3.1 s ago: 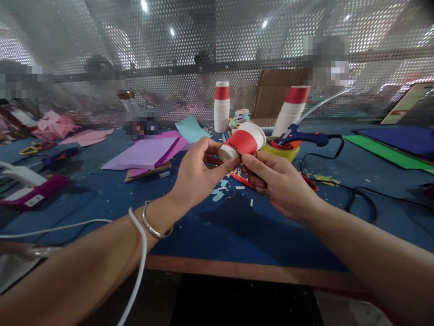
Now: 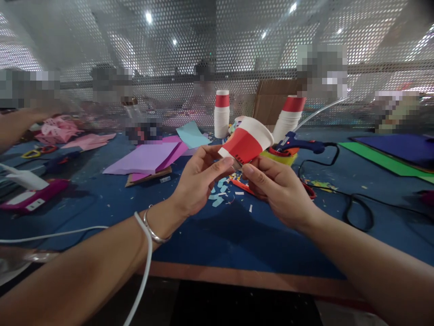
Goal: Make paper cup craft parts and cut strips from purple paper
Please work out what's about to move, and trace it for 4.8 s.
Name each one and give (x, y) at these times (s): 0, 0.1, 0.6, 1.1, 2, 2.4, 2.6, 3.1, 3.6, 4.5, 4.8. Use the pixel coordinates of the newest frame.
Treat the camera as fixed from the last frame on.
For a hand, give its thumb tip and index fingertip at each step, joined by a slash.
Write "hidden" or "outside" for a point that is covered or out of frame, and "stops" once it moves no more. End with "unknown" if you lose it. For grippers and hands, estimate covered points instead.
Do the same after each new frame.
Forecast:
small metal thread snips: (241, 168) (243, 168) (242, 169) (243, 170) (244, 173) (250, 171) (252, 172) (249, 174) (249, 170) stops
left hand: (233, 158)/(227, 151) (235, 159)/(227, 151) (238, 163)/(228, 153) (240, 166)/(229, 156) (248, 168)/(230, 151) (243, 155)/(233, 149) (241, 153)/(231, 146) (237, 156)/(227, 149) (239, 159)/(229, 154) (237, 157)/(224, 144) (237, 159)/(223, 142)
right hand: (244, 165)/(248, 179) (244, 165)/(250, 180) (243, 167)/(250, 181) (243, 168)/(250, 183) (242, 164)/(245, 179) (247, 154)/(249, 173) (246, 153)/(250, 174) (243, 157)/(242, 175) stops

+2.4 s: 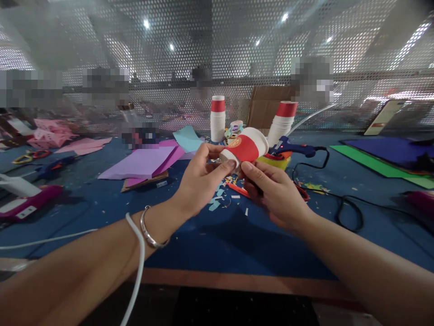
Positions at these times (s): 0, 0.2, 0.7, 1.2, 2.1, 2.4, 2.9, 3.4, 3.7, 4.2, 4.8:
left hand: (237, 161)/(228, 154) (236, 159)/(226, 152) (232, 162)/(222, 155) (234, 165)/(225, 159) (232, 163)/(219, 151) (232, 165)/(219, 149) (241, 172)/(224, 154) (239, 167)/(226, 152) (241, 168)/(225, 153) (234, 162)/(222, 152) (234, 169)/(223, 160)
right hand: (241, 160)/(244, 178) (240, 159)/(245, 179) (238, 164)/(237, 180) (241, 166)/(243, 186) (242, 163)/(245, 187) stops

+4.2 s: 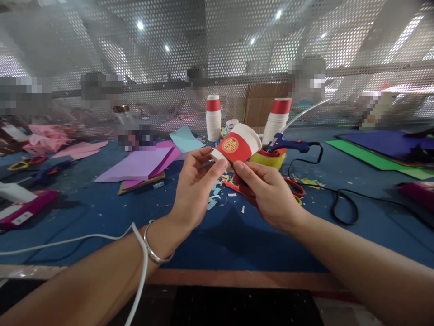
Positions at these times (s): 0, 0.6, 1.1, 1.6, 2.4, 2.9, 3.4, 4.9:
red and white paper cup: (236, 147) (234, 150) (234, 148) (234, 149) (236, 147) (237, 149) (237, 146) (229, 141)
left hand: (226, 161)/(215, 151) (227, 167)/(216, 159) (232, 167)/(214, 152) (229, 167)/(215, 153) (227, 162)/(214, 153) (235, 169)/(218, 157) (229, 163)/(214, 153) (229, 168)/(207, 153)

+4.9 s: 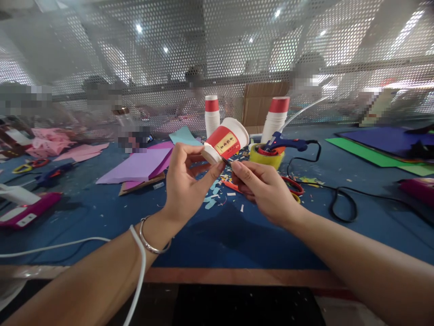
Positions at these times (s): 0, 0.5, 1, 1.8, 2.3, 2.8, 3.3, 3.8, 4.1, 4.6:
red and white paper cup: (225, 141) (234, 148) (235, 148) (234, 149) (235, 147) (238, 156) stops
left hand: (227, 167)/(205, 154) (232, 175)/(212, 159) (233, 178)/(215, 161) (230, 170)/(214, 162) (220, 162)/(209, 154) (220, 163)/(207, 156) (223, 169)/(208, 155) (224, 170)/(208, 158) stops
right hand: (230, 161)/(238, 185) (232, 161)/(238, 184) (232, 160)/(237, 184) (231, 158)/(236, 182) (228, 164)/(235, 186) (229, 161)/(239, 185) (225, 166)/(242, 186) (227, 169)/(237, 186) stops

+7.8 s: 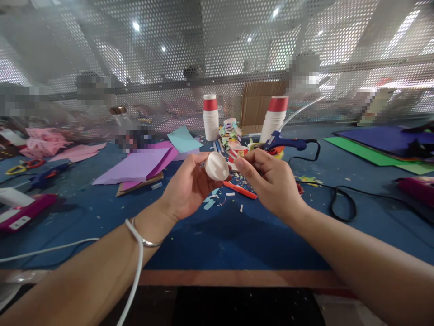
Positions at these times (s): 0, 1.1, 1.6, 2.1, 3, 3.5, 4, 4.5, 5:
small metal thread snips: (235, 158) (228, 163) (228, 167) (227, 168) stops
left hand: (209, 153)/(221, 157) (232, 178)/(213, 149) (223, 170)/(214, 153) (225, 173)/(211, 158) (227, 174)/(210, 158) (226, 174)/(210, 159) (228, 175)/(208, 159) stops
right hand: (234, 161)/(246, 175) (226, 169)/(236, 179) (223, 175)/(234, 182) (224, 176)/(237, 183) (226, 176)/(238, 185) (227, 176)/(237, 185) (227, 176)/(238, 186) (227, 176)/(237, 187) (227, 176)/(233, 186)

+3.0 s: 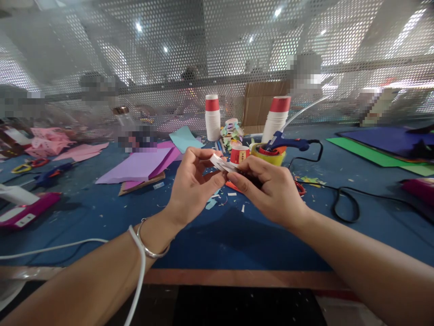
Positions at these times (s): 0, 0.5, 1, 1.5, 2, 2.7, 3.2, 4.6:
red and white paper cup: (239, 155) (239, 155) (239, 155) (239, 155) (239, 155) (239, 155) (239, 155) (253, 90)
white paper cup bottom: (218, 163) (218, 163) (217, 163) (216, 162) (217, 164) (211, 162) (220, 197) (218, 190)
small metal thread snips: (231, 169) (232, 170) (230, 169) (230, 170) (231, 170) (239, 156) (246, 152) (248, 155)
left hand: (229, 174)/(212, 158) (229, 173)/(213, 159) (231, 175)/(211, 158) (229, 176)/(212, 156) (230, 177)/(213, 158) (225, 172)/(209, 160) (226, 194)/(222, 186) (261, 89)/(251, 93)
right hand: (228, 176)/(240, 184) (229, 176)/(239, 185) (229, 176)/(240, 186) (229, 176)/(239, 187) (229, 175)/(235, 186) (237, 161)/(247, 175) (241, 156)/(251, 169) (243, 157)/(250, 166)

